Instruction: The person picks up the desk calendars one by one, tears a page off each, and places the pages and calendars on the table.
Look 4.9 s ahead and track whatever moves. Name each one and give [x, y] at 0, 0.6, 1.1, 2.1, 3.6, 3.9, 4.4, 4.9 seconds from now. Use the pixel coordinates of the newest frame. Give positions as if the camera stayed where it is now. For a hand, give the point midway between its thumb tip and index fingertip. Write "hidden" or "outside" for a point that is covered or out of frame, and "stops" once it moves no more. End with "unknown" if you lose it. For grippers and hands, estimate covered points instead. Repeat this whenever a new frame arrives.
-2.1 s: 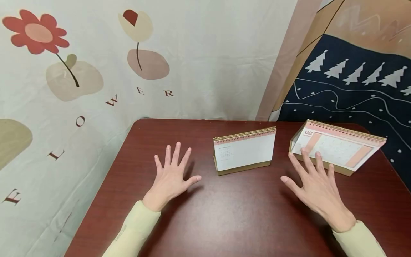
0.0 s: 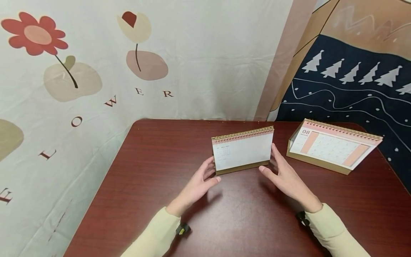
desk calendar with white memo pages: [243, 151] [243, 150] [245, 150] [248, 148] stops
white calendar page with pink edge: [243, 149] [243, 149] [245, 148] [248, 146] [249, 144] stops
left hand: [211, 167] [211, 166] [210, 163] [211, 159] [214, 159] stops
right hand: [261, 155] [263, 155] [264, 156] [266, 157] [248, 157] [233, 161] [224, 162] [224, 160]

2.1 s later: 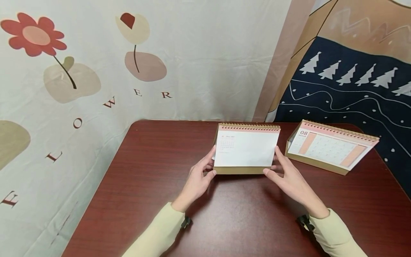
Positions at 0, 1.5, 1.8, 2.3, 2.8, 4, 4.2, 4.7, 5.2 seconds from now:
right hand: [265, 158] [246, 157] [232, 161] [223, 162] [222, 161] [225, 160] [225, 161] [228, 162] [233, 162]

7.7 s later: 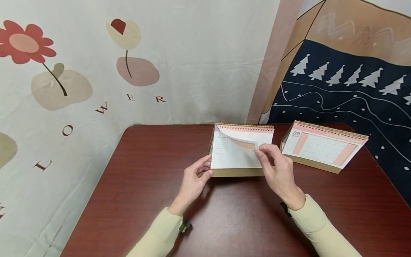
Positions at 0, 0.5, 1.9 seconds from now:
white calendar page with pink edge: [247, 138] [249, 137] [256, 131]
right hand: [252, 152] [257, 142] [264, 121]

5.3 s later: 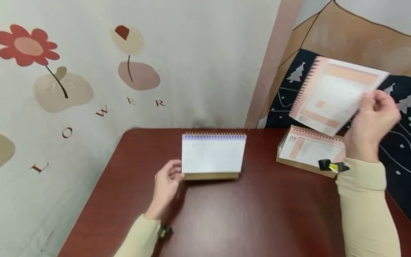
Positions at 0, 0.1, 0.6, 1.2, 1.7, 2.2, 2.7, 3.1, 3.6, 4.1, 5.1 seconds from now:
white calendar page with pink edge: [335, 95] [319, 99] [283, 127] [260, 150] [242, 169] [241, 178] [239, 185] [240, 190] [241, 193] [240, 194] [235, 200]
left hand: [179, 170] [180, 166] [177, 161] stops
right hand: [354, 94] [345, 95] [302, 121] [271, 149] [247, 172] [236, 188] [226, 198] [224, 211] [220, 215] [221, 225] [220, 229]

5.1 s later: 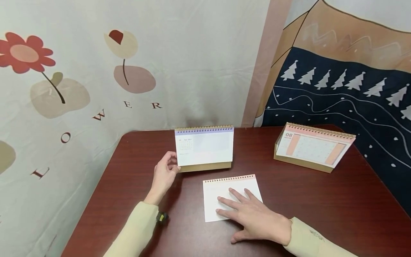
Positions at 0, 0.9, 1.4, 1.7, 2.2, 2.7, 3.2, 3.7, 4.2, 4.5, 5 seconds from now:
desk calendar with white memo pages: [204, 149] [199, 149] [196, 151] stops
pink desk calendar showing 08: [313, 147] [313, 147] [313, 147] [313, 147] [313, 147] [313, 147] [313, 147] [312, 147] [300, 150] [292, 150] [291, 150]
left hand: [173, 163] [167, 161] [166, 163] [164, 161] [167, 155] [194, 159] [229, 169] [239, 169] [242, 161] [244, 157] [251, 155]
right hand: [218, 227] [243, 181] [253, 172] [267, 163] [307, 144] [344, 135] [351, 132] [343, 135] [331, 138] [323, 138] [321, 138]

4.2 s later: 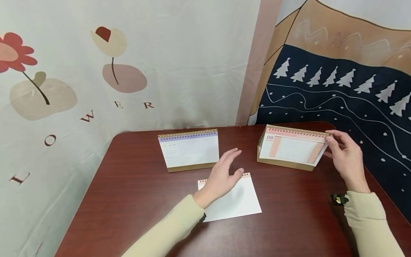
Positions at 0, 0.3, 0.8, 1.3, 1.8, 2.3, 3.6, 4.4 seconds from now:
pink desk calendar showing 08: [293, 148] [286, 148] [284, 147] [284, 147] [284, 147] [283, 147] [281, 148] [276, 148]
left hand: [236, 160] [238, 156] [246, 154] [246, 149] [244, 144] [246, 153] [244, 158] [239, 161]
right hand: [323, 135] [316, 135] [313, 135] [313, 133] [314, 133] [313, 134] [312, 131] [310, 124]

